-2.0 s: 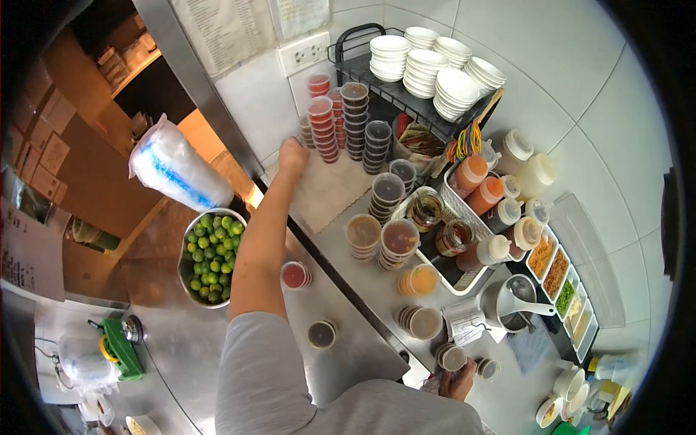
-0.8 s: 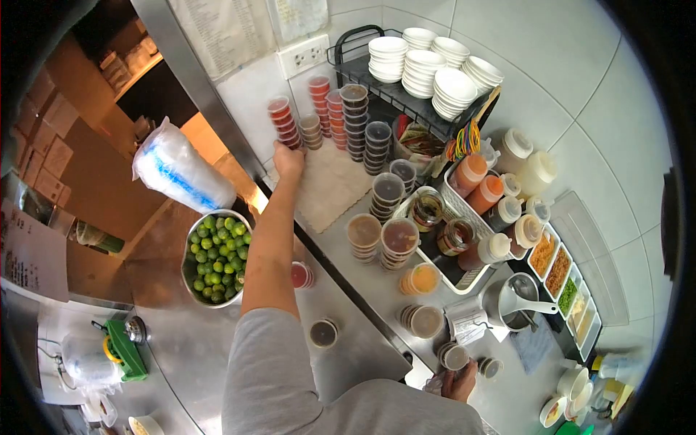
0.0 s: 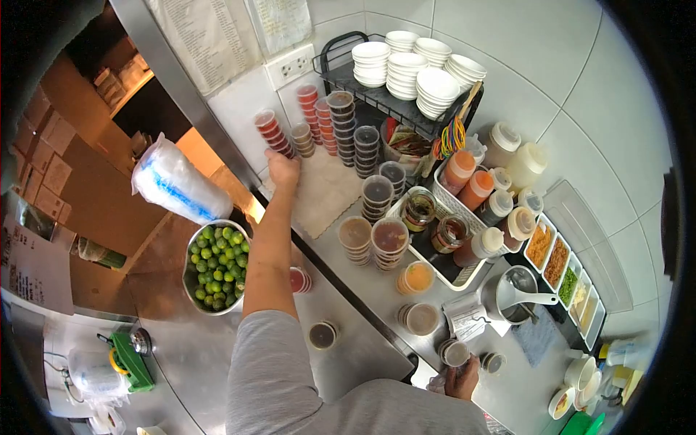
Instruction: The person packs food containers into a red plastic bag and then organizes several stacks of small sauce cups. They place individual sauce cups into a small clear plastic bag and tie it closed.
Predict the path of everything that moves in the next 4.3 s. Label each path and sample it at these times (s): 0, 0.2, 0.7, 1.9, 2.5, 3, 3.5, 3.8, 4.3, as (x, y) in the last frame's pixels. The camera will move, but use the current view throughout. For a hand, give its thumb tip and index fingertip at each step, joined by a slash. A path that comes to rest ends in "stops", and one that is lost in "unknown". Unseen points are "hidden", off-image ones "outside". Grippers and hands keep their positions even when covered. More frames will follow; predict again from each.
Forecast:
tall stack of tan sauce cups: (356, 239) (356, 239) (356, 239) (355, 241) (339, 211) stops
stack of tan sauce cups: (419, 318) (419, 318) (419, 318) (419, 318) (419, 318) (419, 318) (413, 315) (361, 299) (298, 109)
left hand: (298, 158)/(273, 153) (299, 158)/(275, 152) (295, 167)/(288, 163) (350, 272)/(358, 246) (347, 241)/(341, 212) (405, 340)/(398, 300) (420, 331)/(398, 303) (388, 330)/(346, 282) (318, 130)/(283, 119)

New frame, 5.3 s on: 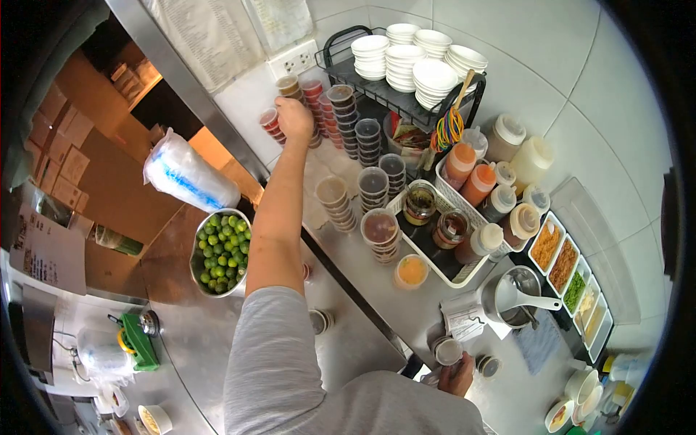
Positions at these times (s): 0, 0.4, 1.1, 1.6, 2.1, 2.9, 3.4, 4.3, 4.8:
tall stack of tan sauce cups: (336, 202) (336, 202) (336, 202) (336, 202) (337, 204) (251, 296) (248, 355) (225, 230) (305, 119)
short stack of tan sauce cups: (279, 347) (279, 347) (279, 347) (279, 347) (279, 347) (279, 347) (279, 347) (277, 247) (321, 148)
small clear plastic bag: (432, 377) (431, 377) (431, 377) (432, 378) (426, 382) (399, 403) (367, 415) (320, 254) (359, 119)
left hand: (298, 108)/(283, 104) (294, 100)/(291, 102) (286, 94)/(274, 85) (300, 173)/(299, 167) (349, 234)/(349, 220) (284, 322)/(285, 299) (277, 365)/(270, 346) (291, 250)/(264, 228) (330, 154)/(311, 143)
right hand: (445, 366)/(460, 353) (444, 365)/(460, 352) (446, 365)/(460, 351) (446, 362)/(460, 350) (443, 361)/(458, 350) (403, 394)/(407, 393) (332, 390)/(322, 380) (223, 230)/(202, 218) (313, 103)/(302, 98)

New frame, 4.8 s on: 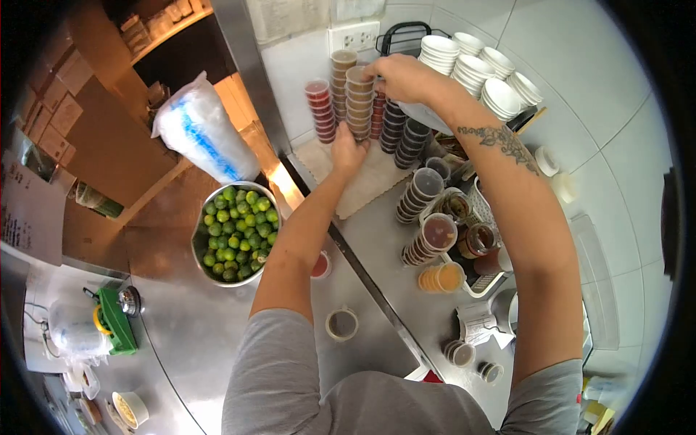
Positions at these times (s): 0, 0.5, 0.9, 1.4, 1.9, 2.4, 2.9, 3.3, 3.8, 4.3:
short stack of red sauce cups: (321, 265) (321, 265) (321, 265) (321, 265) (321, 265) (321, 231) (334, 138) stops
small clear plastic bag: (424, 116) (413, 119) (410, 122) (407, 128) (491, 120) (586, 297) (546, 404) (452, 417) (454, 417) (475, 429)
left hand: (367, 142)/(349, 127) (364, 140)/(345, 127) (369, 138)/(345, 128) (369, 140)/(343, 128) (308, 250)/(300, 235) (336, 237)/(321, 223) (346, 147)/(327, 136) (344, 150)/(325, 134) (351, 285)/(351, 271) (390, 242)/(386, 205)
right hand: (381, 87)/(367, 78) (374, 85)/(361, 84) (373, 89)/(362, 78) (367, 98)/(353, 80) (432, 56)/(418, 28) (565, 233)/(562, 187) (542, 385)/(550, 354) (445, 401)/(451, 397) (459, 392)/(455, 390) (485, 394)/(483, 389)

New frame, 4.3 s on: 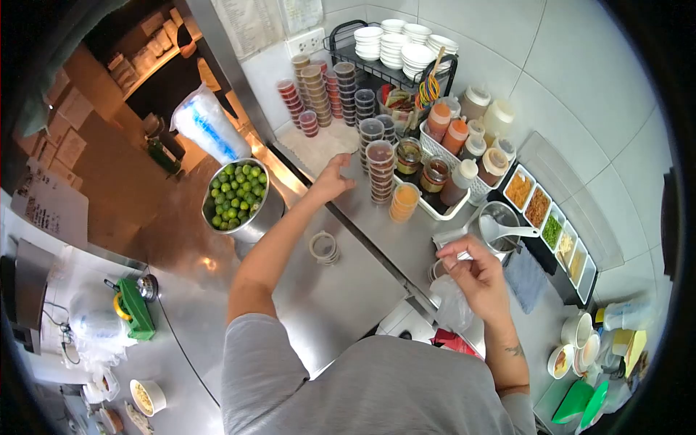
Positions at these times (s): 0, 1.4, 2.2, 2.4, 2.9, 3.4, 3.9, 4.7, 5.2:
tall stack of dark sauce cups: (371, 133) (331, 105) stops
tall stack of brown sauce cups: (381, 171) (381, 171) (381, 171) (381, 171) (379, 171) (368, 166) (322, 125) (313, 115) (312, 111)
small clear plastic bag: (454, 306) (437, 268) (445, 287) (469, 309) (463, 344) (446, 335) (440, 325) hidden hidden
left hand: (356, 184)/(349, 157) (344, 127)/(325, 116) (341, 129)/(324, 115) (336, 153)/(332, 141) (374, 211)/(374, 183) (373, 200)/(370, 179) (338, 150)/(327, 133) (330, 137)/(313, 125) (331, 134)/(311, 127)
right hand: (447, 261)/(442, 255) (434, 235)/(431, 227) (441, 251)/(439, 241) (464, 275)/(462, 264) (450, 313)/(451, 300) (429, 304)/(429, 291) (423, 300)/(423, 288) (413, 298)/(412, 286) (408, 297)/(406, 286)

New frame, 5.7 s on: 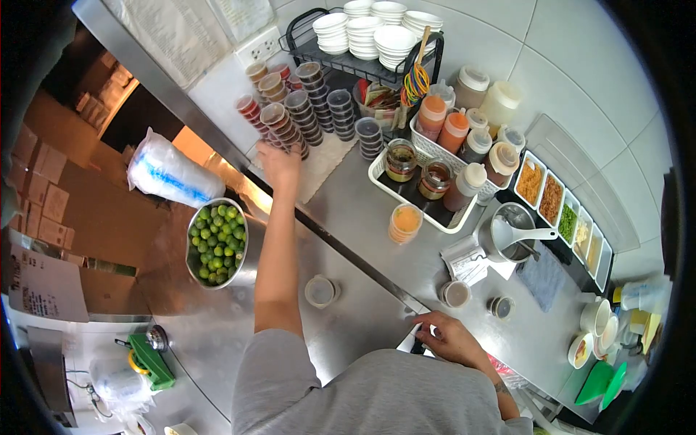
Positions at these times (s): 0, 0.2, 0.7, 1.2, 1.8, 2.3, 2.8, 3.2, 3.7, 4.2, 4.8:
medium stack of dark sauce cups: (370, 137) (370, 137) (370, 137) (370, 137) (359, 142) (347, 173) (345, 165) (328, 138) (322, 129) stops
left hand: (296, 145)/(262, 141) (292, 131)/(265, 109) (289, 134)/(275, 103) (318, 146)/(302, 127) (366, 164)/(353, 139) (324, 252)/(320, 233) (354, 187)/(332, 164) (345, 155)/(324, 146) (337, 146)/(316, 140) (337, 145)/(315, 142) (348, 161)/(345, 148)
right hand: (419, 336)/(416, 323) (417, 338)/(414, 324) (413, 341)/(410, 329) (413, 339)/(411, 327) (415, 339)/(413, 329) (417, 322)/(415, 315) (406, 301)/(404, 298) (407, 303)/(405, 298) (408, 303)/(406, 298) (402, 310)/(399, 304) (359, 108)/(344, 92)

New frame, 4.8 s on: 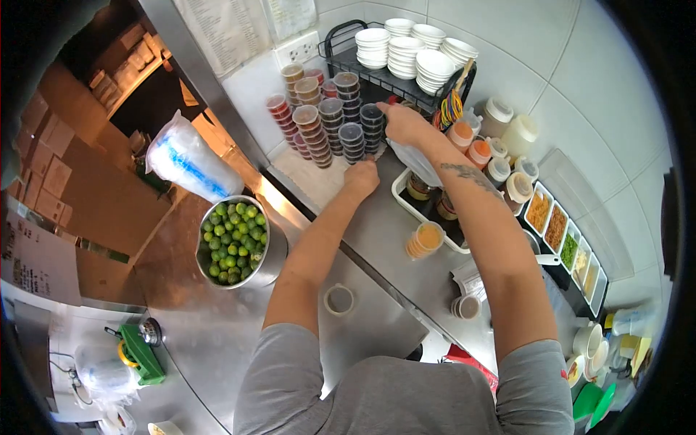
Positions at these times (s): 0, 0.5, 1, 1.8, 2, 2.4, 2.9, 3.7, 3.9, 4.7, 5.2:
short stack of dark sauce cups: (503, 325) (503, 325) (503, 325) (503, 325) (503, 325) (503, 325) (504, 327) (441, 261) (380, 162) (357, 116) (352, 120)
small clear plastic bag: (415, 162) (408, 164) (415, 154) (559, 334) (567, 411) outside hidden outside outside (551, 359) (526, 358)
left hand: (371, 175)/(368, 162) (377, 174)/(368, 170) (364, 155)/(343, 152) (349, 315)/(356, 282) (342, 312)/(347, 278) (401, 348)/(409, 319) (500, 347)/(510, 331) (452, 285)/(444, 265) (399, 183)/(380, 161) (366, 129)/(356, 110) (351, 131)/(352, 112)
right hand: (394, 125)/(379, 107) (386, 131)/(370, 112) (357, 140)/(357, 138) (561, 289)/(545, 289) (581, 403)/(568, 408) unknown

